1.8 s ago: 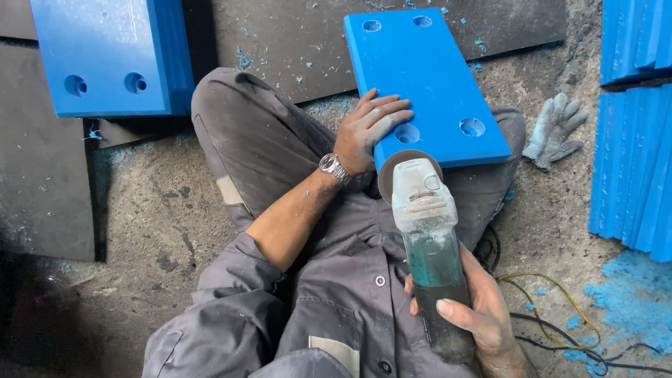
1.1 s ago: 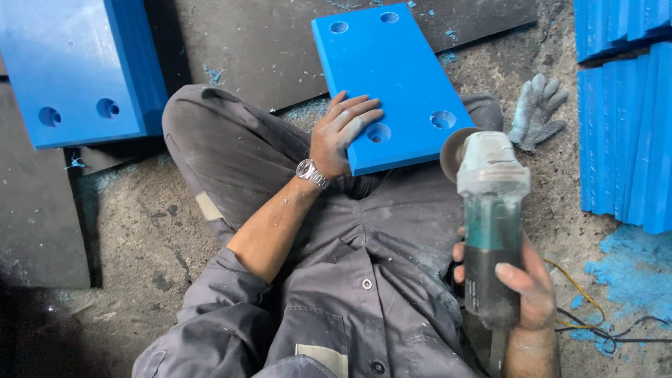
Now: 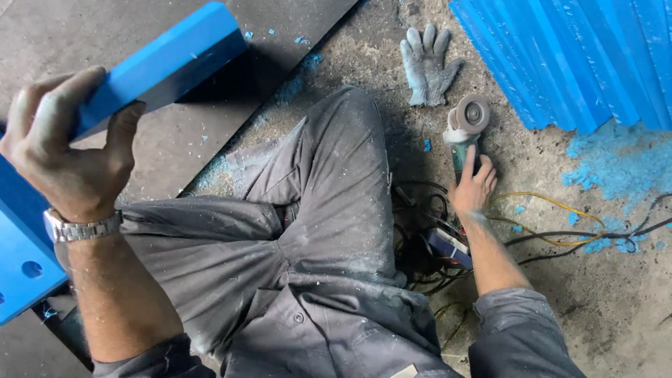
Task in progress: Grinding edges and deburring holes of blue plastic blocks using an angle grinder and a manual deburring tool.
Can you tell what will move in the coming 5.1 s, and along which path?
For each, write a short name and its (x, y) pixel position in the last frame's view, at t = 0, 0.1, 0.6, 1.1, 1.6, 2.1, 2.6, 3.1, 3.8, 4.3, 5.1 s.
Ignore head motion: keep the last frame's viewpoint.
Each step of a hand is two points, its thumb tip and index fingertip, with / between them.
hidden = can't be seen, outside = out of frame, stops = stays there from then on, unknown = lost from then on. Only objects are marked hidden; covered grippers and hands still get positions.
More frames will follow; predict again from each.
angle grinder: (463, 147) (463, 148) (465, 147) (430, 134) stops
blue plastic block with four holes: (142, 86) (144, 69) (162, 48) (217, 100) (228, 139) (27, 204) outside outside outside stops
left hand: (123, 121)/(97, 92) (107, 113)/(83, 83) (135, 85)/(110, 40) (246, 134)/(242, 102) (237, 247)/(173, 223) (45, 287)/(57, 261) (2, 273)/(8, 257) (20, 272)/(53, 282) (108, 162)/(109, 157) (252, 118)/(246, 113) (271, 121)/(264, 116)
right hand: (453, 182)/(474, 146) (452, 181)/(470, 150) (452, 175)/(475, 150) (324, 108)/(295, 123) (271, 129)/(266, 122) (49, 211)/(57, 181) (64, 244)/(45, 221) (56, 245)/(42, 230) (255, 91)/(255, 65) outside (598, 41)/(665, 12)

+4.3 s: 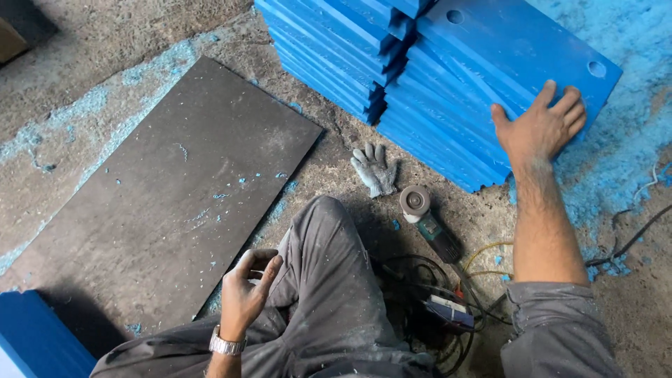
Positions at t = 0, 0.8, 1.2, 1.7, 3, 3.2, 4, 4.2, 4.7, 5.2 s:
angle grinder: (429, 224) (429, 224) (429, 224) (429, 224) (448, 212) (447, 208) (343, 202) (315, 199) (312, 194) (307, 195)
blue plastic block with four holes: (520, 55) (512, 58) (437, 163) (267, 245) (203, 240) (203, 240) (210, 244) stops
left hand: (279, 259)/(274, 255) (293, 257)/(288, 254) (306, 260)/(289, 247) (249, 271)/(242, 252) (199, 257)/(180, 257) stops
right hand: (498, 108)/(553, 86) (527, 125)/(561, 99) (493, 201)/(511, 183) (319, 236)/(315, 216) (441, 234)/(465, 215) (440, 230)/(461, 215) (349, 231)/(336, 214) (312, 226)/(315, 212) (303, 219)/(310, 198) (299, 220)/(306, 198)

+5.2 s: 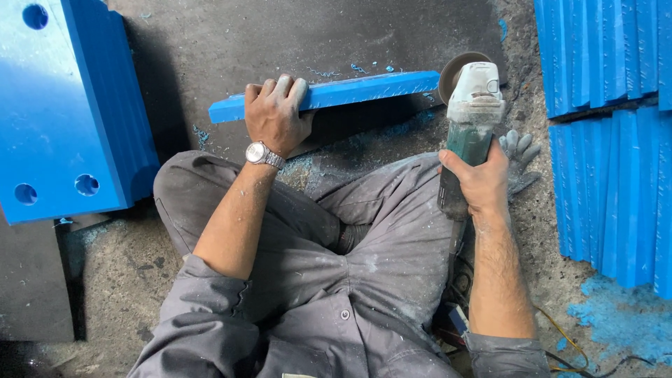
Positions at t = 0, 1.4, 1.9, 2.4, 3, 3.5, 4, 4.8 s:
angle grinder: (469, 136) (431, 136) (389, 136) (341, 135) (423, 124) (384, 137) (425, 126) (361, 138)
blue plastic block with four holes: (326, 94) (321, 93) (324, 93) (331, 88) (364, 88) (372, 85) (371, 85) (366, 80)
left hand: (307, 105)/(302, 86) (311, 99)/(301, 81) (300, 100)/(291, 84) (263, 106)/(247, 86) (310, 119)/(297, 98) (306, 113)/(294, 96) (304, 115)/(293, 97) (299, 110)/(289, 92)
right hand: (442, 154)/(461, 137) (407, 155)/(430, 135) (380, 158)/(405, 133) (347, 157)/(370, 128) (417, 140)/(433, 124) (381, 158)/(403, 131) (413, 142)/(430, 126) (365, 155)/(387, 132)

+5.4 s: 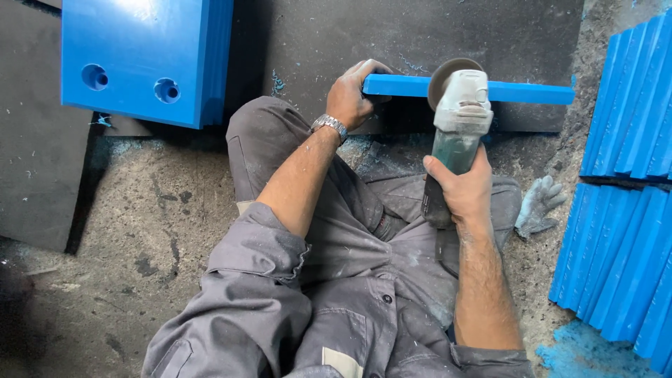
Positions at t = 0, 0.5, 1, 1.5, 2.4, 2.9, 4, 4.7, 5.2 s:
angle grinder: (457, 140) (446, 140) (415, 160) (480, 169) (562, 229) (551, 256) (541, 246) (442, 239) (517, 244)
blue plastic block with four holes: (467, 90) (467, 88) (468, 93) (465, 100) (454, 96) (433, 88) (482, 122) stops
left hand: (379, 91)/(387, 73) (368, 95)/(385, 73) (390, 101)/(386, 79) (376, 98)/(384, 85) (431, 98)/(448, 78) (513, 93)/(524, 81) (441, 130)/(448, 99) (454, 150)/(447, 121) (441, 141)/(447, 122)
right hand: (427, 158)/(450, 140) (417, 160)/(442, 144) (399, 193)/(412, 160) (467, 186)/(474, 165) (552, 245)/(547, 222) (541, 275)/(529, 253) (510, 277)/(527, 238) (423, 286)/(441, 235) (497, 277)/(503, 240)

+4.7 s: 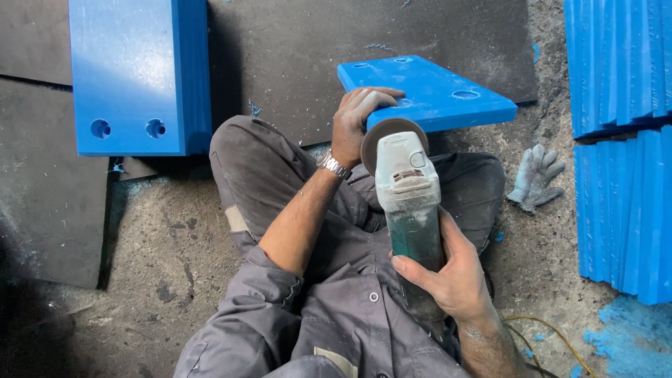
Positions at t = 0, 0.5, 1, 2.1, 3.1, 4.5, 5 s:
angle grinder: (410, 214) (483, 205) (561, 218) (535, 210) (443, 179) (489, 150) (529, 173)
blue plastic block with four holes: (425, 92) (427, 96) (434, 85) (434, 61) (401, 88) (415, 95) (393, 94)
left hand: (408, 131)/(395, 106) (397, 127)/(394, 107) (394, 107)/(409, 92) (370, 61)/(357, 32) (330, 111)/(325, 88) (336, 114)/(339, 96) (327, 116)/(316, 94)
right hand: (396, 261)/(411, 212) (467, 239)/(473, 205) (548, 235)/(550, 207) (518, 235)/(519, 210) (424, 206)/(435, 180) (472, 166)/(478, 151) (519, 191)/(517, 182)

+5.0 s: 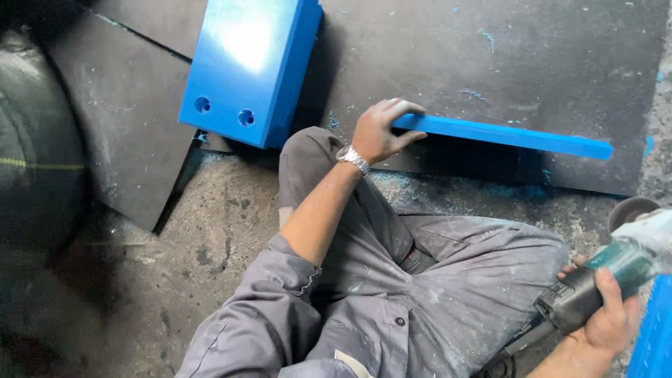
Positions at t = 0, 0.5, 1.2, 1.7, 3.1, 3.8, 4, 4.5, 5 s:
angle grinder: (617, 265) (596, 299) (619, 296) (619, 286) (562, 232) (547, 235) (573, 245) (506, 217) (490, 215)
blue plastic block with four holes: (499, 135) (479, 143) (554, 100) (540, 121) (511, 115) (501, 113) (509, 114) stops
left hand: (422, 135)/(420, 111) (550, 162)/(552, 158) (500, 99)/(512, 77) (478, 124)/(487, 107) (474, 123)/(462, 109) (470, 119)/(465, 105) (470, 119)/(466, 105) (470, 121)/(470, 102) (472, 125)/(470, 101)
right hand: (599, 279)/(598, 269) (578, 311)/(578, 288) (576, 316)/(600, 286) (574, 298)/(603, 273) (518, 254)/(553, 232) (508, 255)/(538, 228) (525, 259)/(557, 237) (464, 240)/(497, 214) (451, 242)/(484, 214)

